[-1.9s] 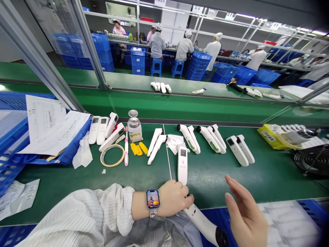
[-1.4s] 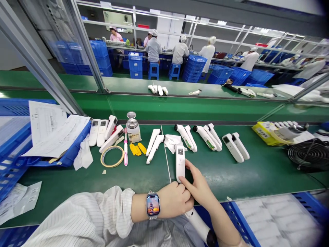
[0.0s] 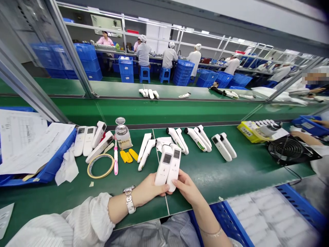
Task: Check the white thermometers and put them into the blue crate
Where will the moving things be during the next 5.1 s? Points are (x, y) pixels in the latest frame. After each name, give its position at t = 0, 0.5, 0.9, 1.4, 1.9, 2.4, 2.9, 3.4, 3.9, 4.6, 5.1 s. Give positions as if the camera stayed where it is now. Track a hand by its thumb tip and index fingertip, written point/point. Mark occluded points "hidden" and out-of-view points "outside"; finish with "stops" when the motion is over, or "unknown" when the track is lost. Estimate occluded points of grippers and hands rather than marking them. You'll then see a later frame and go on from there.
white infrared thermometer: (164, 166) (163, 165) (162, 164) (161, 164) (161, 164) (160, 164) (151, 172) stops
white infrared thermometer: (174, 167) (174, 168) (173, 167) (171, 167) (171, 168) (171, 169) (165, 176) (160, 178) (160, 177) (161, 184) (161, 187)
white cleaning cloth: (163, 143) (163, 143) (163, 143) (163, 143) (163, 143) (163, 143) (161, 143) (113, 122) (117, 122) (155, 161) (154, 166)
left hand: (172, 186)/(173, 182) (171, 186)/(174, 183) (171, 186)/(174, 178) (170, 182)/(172, 173) (169, 180)/(171, 171) (169, 184)/(171, 173) (159, 194)/(163, 181) (157, 196)/(162, 182) (158, 192)/(161, 184) (160, 188)/(162, 183) (160, 190)/(162, 184)
right hand: (173, 180)/(169, 169) (171, 182)/(168, 169) (170, 183)/(167, 169) (170, 183)/(166, 170) (170, 182)/(166, 170) (172, 172)/(167, 167) (165, 143)/(163, 142) (123, 124)/(121, 125) (126, 123)/(124, 125) (156, 166)/(154, 166) (156, 167)/(155, 168)

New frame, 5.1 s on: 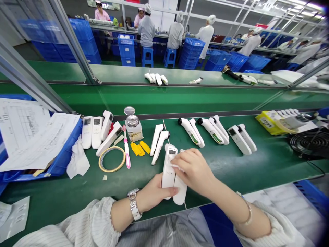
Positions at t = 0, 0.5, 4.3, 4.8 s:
white infrared thermometer: (180, 185) (182, 177) stops
white cleaning cloth: (176, 165) (192, 153) (209, 176) (209, 176)
right hand: (175, 164)/(173, 165) (188, 152)/(189, 152) unknown

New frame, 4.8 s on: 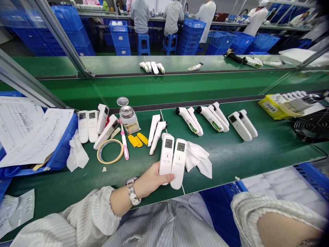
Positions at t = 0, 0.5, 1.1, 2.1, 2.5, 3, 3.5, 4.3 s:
white infrared thermometer: (166, 156) (165, 156) (166, 156) (169, 155) (172, 160) (174, 161) (170, 157) (172, 159)
white infrared thermometer: (178, 163) (178, 161) (177, 161) (181, 160) (184, 163) (185, 163) (186, 162) (184, 166)
left hand: (178, 176)/(180, 168) (176, 175)/(178, 166) (177, 175)/(175, 162) (173, 173)/(174, 168) (181, 188)/(174, 163) (178, 186)/(176, 165) (176, 174)/(172, 166) (176, 176)/(175, 157)

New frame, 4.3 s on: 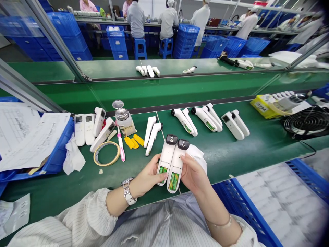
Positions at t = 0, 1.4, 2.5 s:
white infrared thermometer: (167, 159) (168, 164) (179, 197)
left hand: (170, 175)/(169, 157) (170, 171)/(174, 159) (167, 183)/(178, 179)
right hand: (181, 155)/(175, 149) (180, 157)/(178, 143) (179, 156)/(175, 154)

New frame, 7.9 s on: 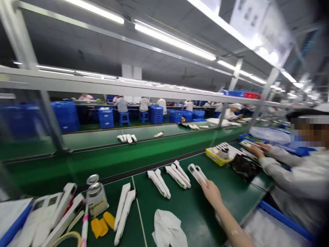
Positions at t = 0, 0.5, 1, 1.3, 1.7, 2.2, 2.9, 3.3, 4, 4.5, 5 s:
white cleaning cloth: (169, 230) (169, 230) (169, 230) (169, 230) (162, 227) outside outside outside outside (122, 197) (97, 182)
white infrared thermometer: (196, 174) outside (131, 245) outside outside (127, 233) (127, 235) (128, 235) (128, 236) outside outside
white infrared thermometer: (202, 174) outside outside outside outside outside outside outside outside outside outside
right hand: (201, 179)/(201, 185) outside outside outside (155, 235)/(158, 219) outside outside outside outside (117, 199)/(109, 196) (97, 183)/(93, 187)

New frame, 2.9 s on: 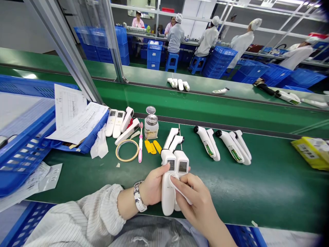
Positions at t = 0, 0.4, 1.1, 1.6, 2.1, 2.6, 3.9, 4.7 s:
white cleaning cloth: (179, 187) (181, 187) (180, 186) (179, 139) (155, 115) (154, 119) (181, 177) (178, 177)
white infrared thermometer: (181, 170) (182, 171) (181, 171) (181, 183) (180, 181) (179, 182) (175, 170) (176, 165)
white infrared thermometer: (168, 184) (168, 183) (169, 183) (169, 185) (169, 184) (168, 184) (165, 179) (165, 178)
left hand: (171, 163)/(190, 169) (171, 162)/(190, 169) (171, 163)/(189, 168) (170, 164)/(187, 172) (170, 163)/(186, 170) (169, 164)/(185, 169) (161, 153)/(180, 158) (161, 156)/(178, 157)
right hand: (181, 190)/(171, 180) (182, 188)/(172, 178) (180, 188)/(170, 180) (180, 140)/(173, 133) (157, 115)/(153, 118) (157, 120)/(151, 121) (180, 176)/(174, 174) (172, 176)/(174, 172)

